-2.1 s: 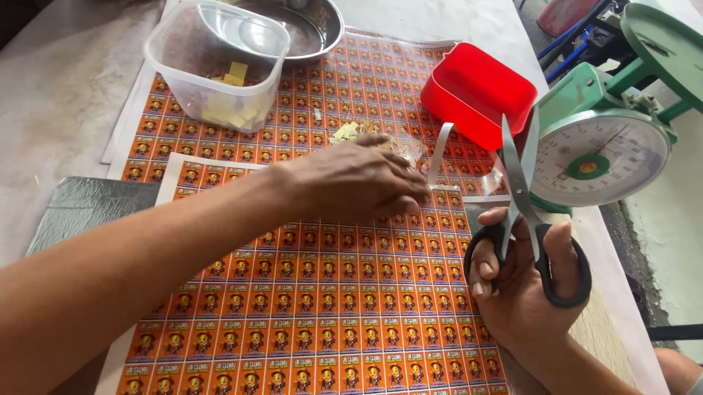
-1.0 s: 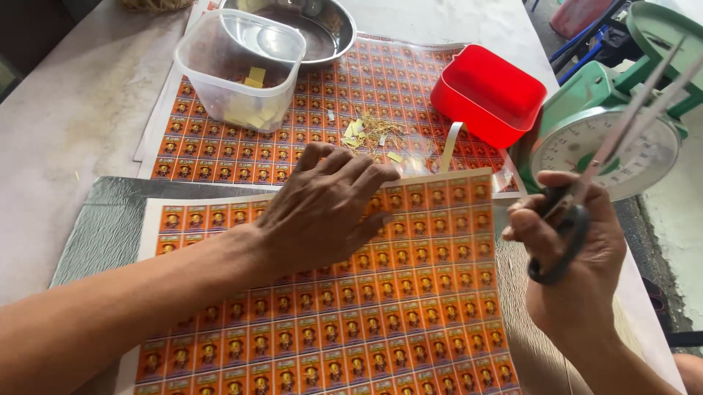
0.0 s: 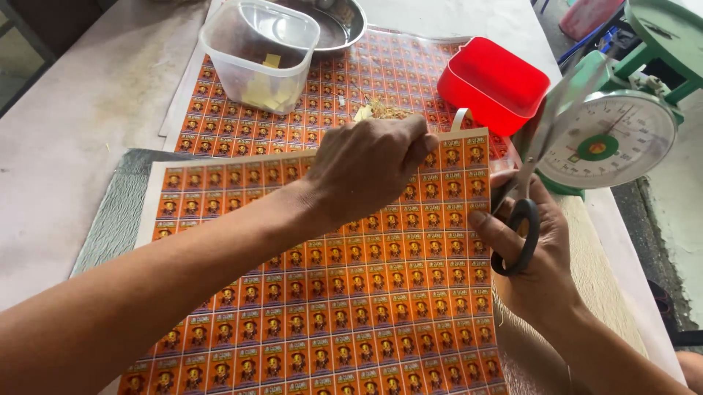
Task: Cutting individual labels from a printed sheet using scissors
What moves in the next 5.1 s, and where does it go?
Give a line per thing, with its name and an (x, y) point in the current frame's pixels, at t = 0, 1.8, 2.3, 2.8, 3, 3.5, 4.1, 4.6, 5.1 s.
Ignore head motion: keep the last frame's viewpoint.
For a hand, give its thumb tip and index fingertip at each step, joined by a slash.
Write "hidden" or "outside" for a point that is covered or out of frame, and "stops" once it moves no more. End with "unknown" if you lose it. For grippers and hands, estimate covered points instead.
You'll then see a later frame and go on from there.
black-handled scissors: (526, 172) hidden hidden (516, 368) (516, 381) (507, 386) (519, 391) outside (519, 388)
orange printed label sheet: (319, 280) (283, 265) (278, 265) (278, 269) (279, 272) (285, 269) (291, 261) stops
left hand: (433, 138)/(410, 151) (376, 92)/(361, 111) (375, 106)/(371, 124) (378, 119)/(366, 135) (379, 121)/(368, 138) (376, 128)/(367, 143) (379, 124)/(367, 141) (379, 130)/(369, 143) (377, 124)/(369, 141)

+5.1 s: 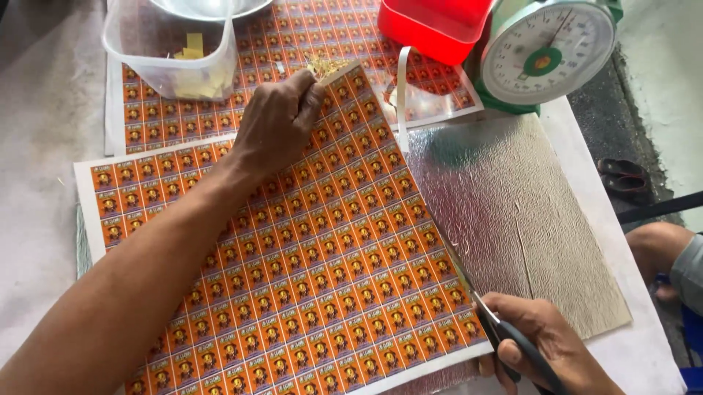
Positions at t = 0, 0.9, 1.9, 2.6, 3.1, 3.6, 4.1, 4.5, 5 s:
black-handled scissors: (480, 302) (489, 313) (498, 324) (508, 342) (515, 354) stops
right hand: (505, 347)/(467, 338) (504, 360)/(486, 315) (500, 343)/(485, 320) unknown

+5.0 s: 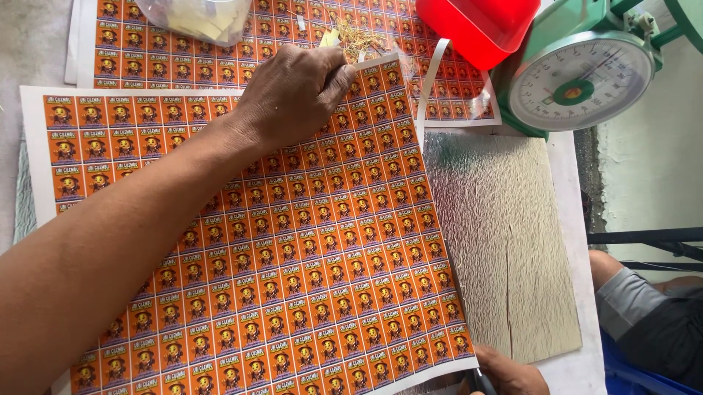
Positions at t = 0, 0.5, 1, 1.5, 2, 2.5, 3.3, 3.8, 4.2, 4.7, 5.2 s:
black-handled scissors: (473, 357) (477, 357) (477, 356) (475, 342) (472, 332) (474, 332) (472, 331) (468, 307) (465, 303) stops
right hand: (467, 394)/(456, 349) (468, 392)/(459, 352) outside/(456, 357) (474, 387)/(468, 337) (467, 362)/(456, 328) (463, 365)/(464, 326) (462, 362)/(459, 326) (462, 336)/(464, 301) (456, 328)/(452, 312) (457, 332)/(458, 305) (449, 329)/(448, 324)

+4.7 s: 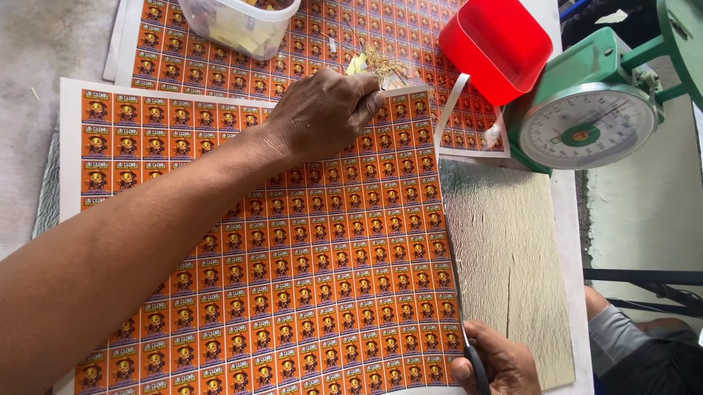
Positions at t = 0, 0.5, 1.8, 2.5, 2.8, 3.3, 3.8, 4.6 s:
black-handled scissors: (464, 331) (461, 330) (458, 301) (456, 300) (457, 301) (455, 281) (453, 271) (450, 272)
right hand: (456, 359)/(458, 331) (450, 355)/(448, 349) (446, 321)/(435, 313) (443, 325)/(438, 312) (443, 324)/(438, 319) (438, 303)/(435, 301) (439, 294)/(437, 292) (433, 295)/(428, 289)

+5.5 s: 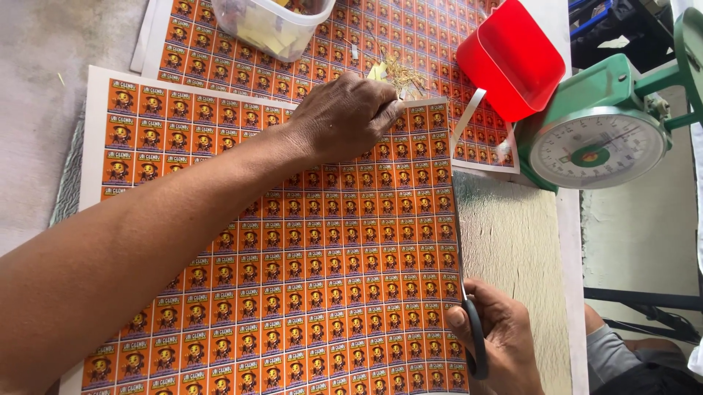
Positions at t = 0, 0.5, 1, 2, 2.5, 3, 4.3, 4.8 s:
black-handled scissors: (462, 285) (462, 272) (461, 244) (456, 245) (455, 246) (459, 249) (453, 207) (452, 203)
right hand: (445, 307)/(453, 311) (446, 295)/(451, 299) (445, 265)/(449, 275) (443, 264)/(437, 269) (438, 268)/(440, 274) (442, 269)/(441, 275) (439, 226)/(433, 230) (437, 221)/(431, 225)

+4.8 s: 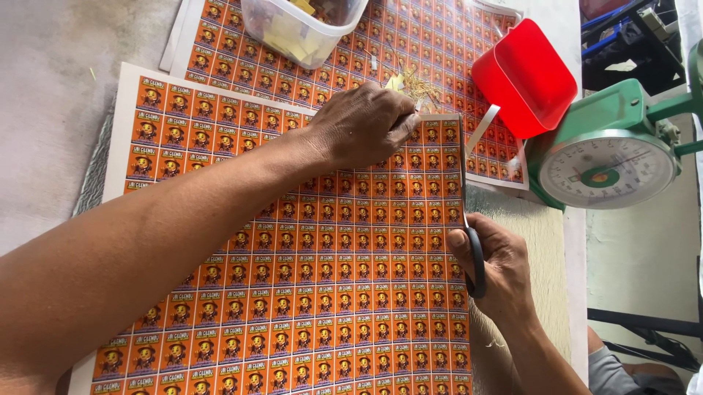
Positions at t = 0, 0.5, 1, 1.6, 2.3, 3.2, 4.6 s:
black-handled scissors: (465, 215) (465, 216) (465, 216) (465, 217) (464, 217) (466, 218) (468, 199)
right hand: (449, 232)/(441, 236) (451, 231)/(441, 236) (453, 236)/(439, 228) (449, 237)/(439, 234) (448, 237)/(443, 238) (449, 236)/(446, 242) (445, 218)/(442, 217)

